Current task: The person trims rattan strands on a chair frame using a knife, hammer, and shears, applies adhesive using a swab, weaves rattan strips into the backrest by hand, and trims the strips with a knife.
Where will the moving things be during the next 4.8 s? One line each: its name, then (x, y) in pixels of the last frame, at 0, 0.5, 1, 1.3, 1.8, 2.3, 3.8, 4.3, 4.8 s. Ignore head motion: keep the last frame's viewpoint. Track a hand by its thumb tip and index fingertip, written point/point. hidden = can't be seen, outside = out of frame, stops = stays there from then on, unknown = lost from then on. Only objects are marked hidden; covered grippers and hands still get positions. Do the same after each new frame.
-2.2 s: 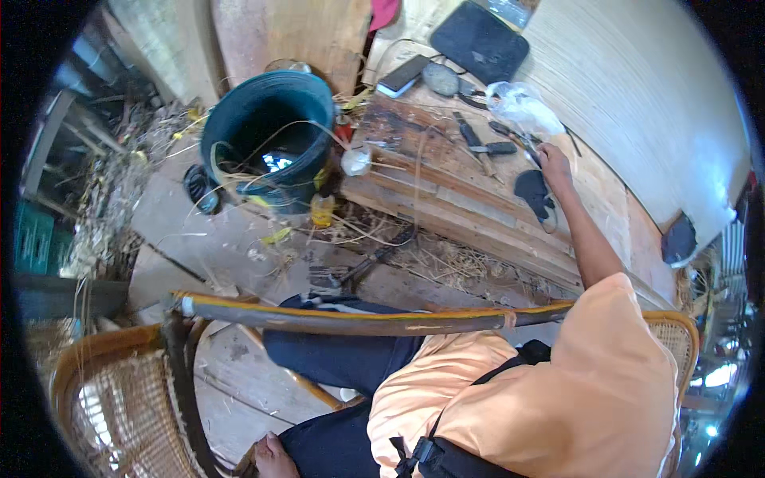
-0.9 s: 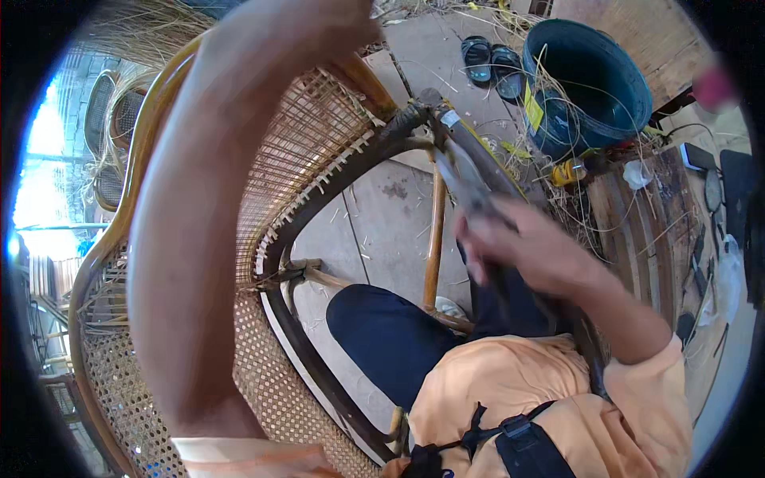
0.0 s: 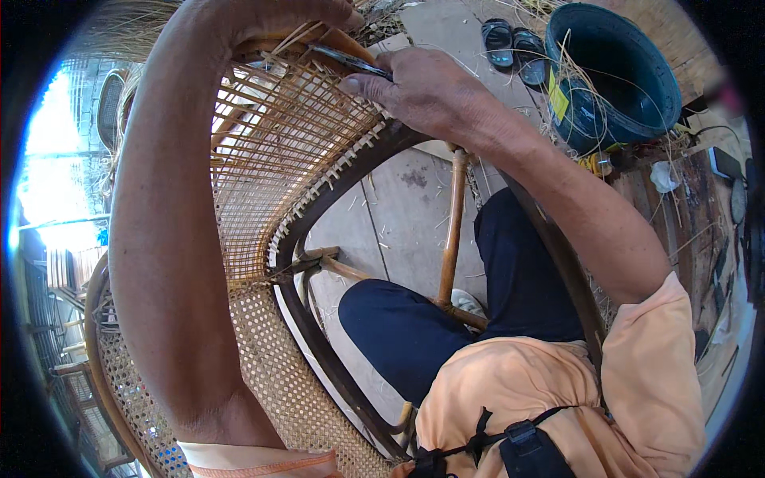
black-handled shears: (373, 68) (381, 59) (582, 42) outside (578, 17) (534, 25) (722, 331) (724, 323) (724, 323)
long rattan strip: (705, 243) (705, 243) (705, 243) (705, 243) (705, 243) (705, 243) (705, 243) (705, 243) (678, 150)
pair of rattan strand ends: (296, 36) (299, 32) (327, 23) outside outside (446, 19) (316, 27) stops
left hand: (345, 16)/(316, 26) (347, 17)/(327, 19) outside outside outside/(436, 6) (447, 11)/(439, 22) (528, 186)/(531, 177) stops
right hand: (340, 85)/(386, 105) (357, 85)/(389, 86) (526, 52)/(523, 63) outside outside/(516, 13) outside (721, 269)/(735, 266) (677, 212)/(677, 211) (693, 207)/(693, 206)

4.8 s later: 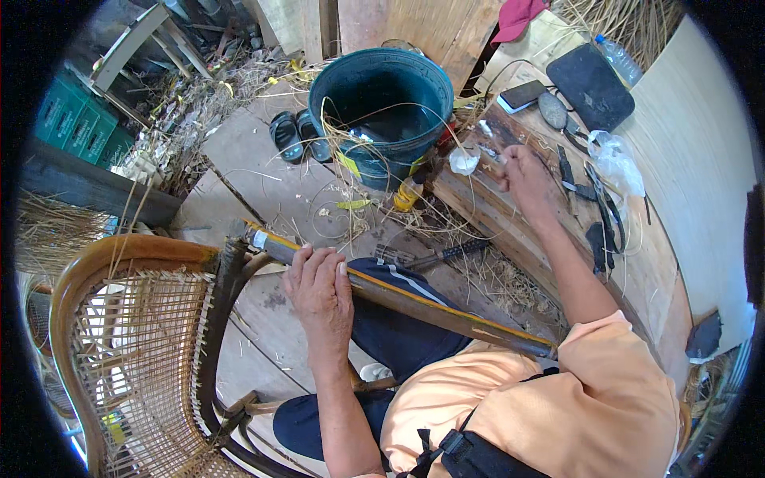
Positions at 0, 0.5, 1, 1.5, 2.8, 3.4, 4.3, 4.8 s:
long rattan strip: (454, 134) (430, 184) (463, 254) (466, 177) (596, 272) (336, 167) (400, 154) (400, 154)
left hand: (340, 267)/(338, 256) (343, 265)/(341, 256) (343, 265)/(342, 255) (343, 265)/(342, 256) (564, 298)/(554, 283) (425, 227)/(413, 227) (442, 262)/(431, 258) (443, 262)/(430, 258)
right hand: (503, 160)/(504, 158) (444, 229)/(444, 224) (483, 258)/(487, 258) (486, 186)/(486, 180) (638, 15)/(633, 26) outside (500, 176)/(503, 176) (483, 162)/(485, 162)

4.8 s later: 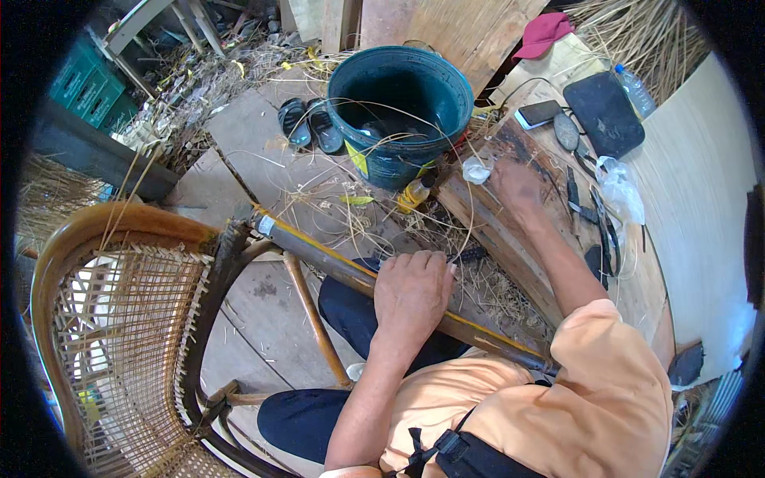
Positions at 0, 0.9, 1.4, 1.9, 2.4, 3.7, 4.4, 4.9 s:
white-tipped glue swab: hidden hidden (521, 160) (279, 198) (164, 228) (161, 233) (160, 247) (156, 209)
left hand: (451, 268)/(439, 263) (127, 288)/(115, 268) (132, 263)/(120, 235) (140, 254)/(135, 248) (138, 259)/(130, 254) stops
right hand: (495, 174)/(496, 174) (490, 213)/(482, 217) (533, 179)/(536, 172) (326, 209)/(310, 203) (197, 226)/(187, 226) (194, 231)/(181, 225) (194, 245)/(180, 239) (142, 228)/(152, 199)

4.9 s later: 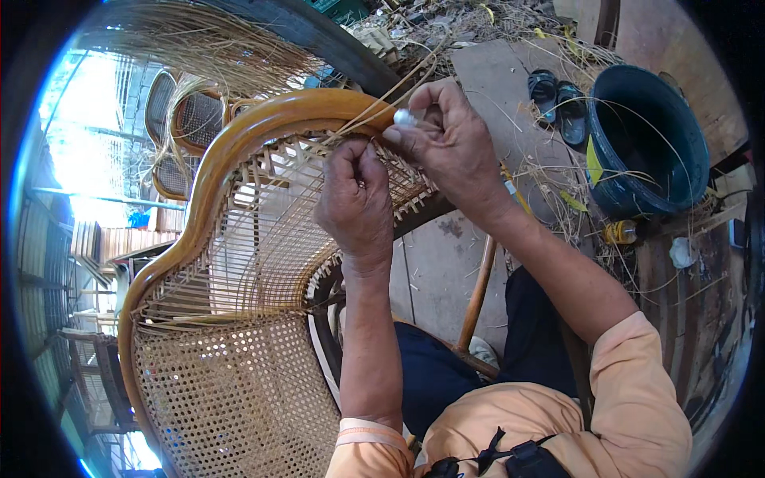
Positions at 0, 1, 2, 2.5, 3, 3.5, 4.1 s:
white-tipped glue swab: (412, 121) (404, 115) (479, 123) (486, 120) (587, 212) (696, 289) hidden
left hand: (366, 150)/(361, 148) (365, 147)/(359, 145) (357, 152)/(352, 170) (353, 150)/(356, 174) (330, 159)/(336, 188) (391, 263)/(397, 258) (428, 267)/(428, 260)
right hand: (390, 131)/(412, 110) (383, 126)/(408, 102) (424, 118)/(432, 111) (427, 119)/(432, 116) (577, 225)/(582, 212) (694, 310)/(695, 304) (714, 247)/(717, 236)

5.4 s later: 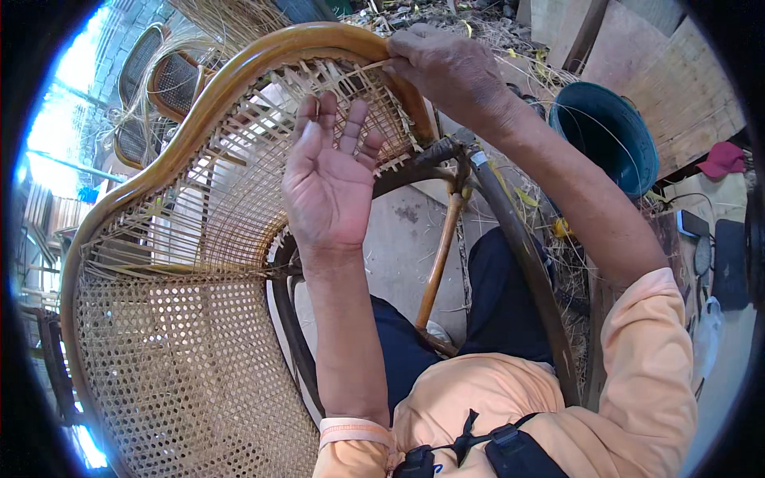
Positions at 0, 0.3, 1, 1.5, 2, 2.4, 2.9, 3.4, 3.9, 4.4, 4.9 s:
long rattan strip: hidden hidden hidden (574, 279) (610, 267) (646, 258) (660, 240) (542, 235) (524, 237) (451, 141) (286, 182)
left hand: (307, 125)/(317, 97) (394, 229)/(404, 218) (443, 292)/(439, 285) (451, 295)/(450, 285) (449, 296)/(448, 286) (451, 297)/(453, 288) (593, 273)/(596, 252) (448, 290)/(444, 294) (428, 295)/(426, 302) (438, 280)/(423, 237) (225, 226)/(229, 217)
right hand: (387, 68)/(396, 52) (390, 65)/(399, 53) (454, 118)/(445, 103) (569, 283)/(569, 282) (609, 276)/(606, 277) (634, 260)/(634, 259) (619, 264)/(620, 251) (628, 171)/(622, 168) (621, 158)/(617, 152) (552, 70)/(504, 60) (360, 129)/(374, 121)

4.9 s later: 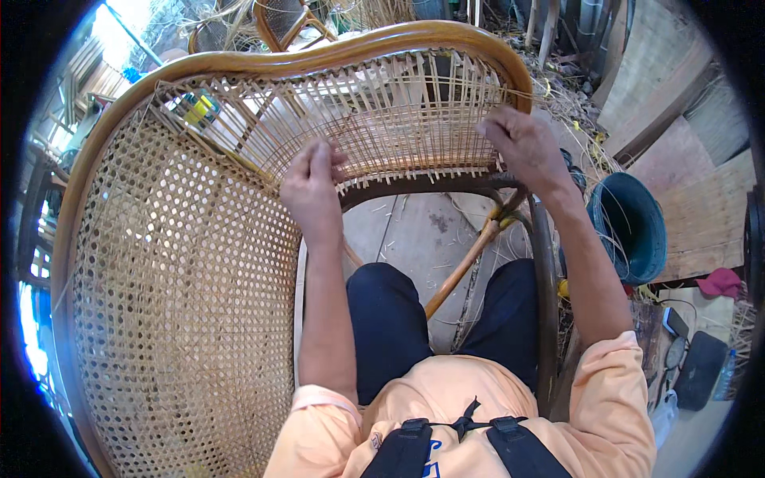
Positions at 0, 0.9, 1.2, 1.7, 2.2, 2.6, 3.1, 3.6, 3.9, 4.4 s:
long rattan strip: (406, 137) (466, 191) (503, 172) (508, 107) stops
left hand: (321, 146)/(326, 141) (440, 187)/(440, 178) (488, 166)/(485, 159) (499, 137)/(497, 108) (503, 140)/(502, 105) unknown
right hand: (482, 130)/(490, 130) (486, 210)/(481, 198) (509, 186)/(508, 180) (518, 116)/(522, 117) (516, 111)/(519, 112) (515, 110)/(518, 112) (510, 115)/(517, 117) (511, 115)/(517, 120) (509, 109)/(517, 112) (513, 107)/(519, 110)

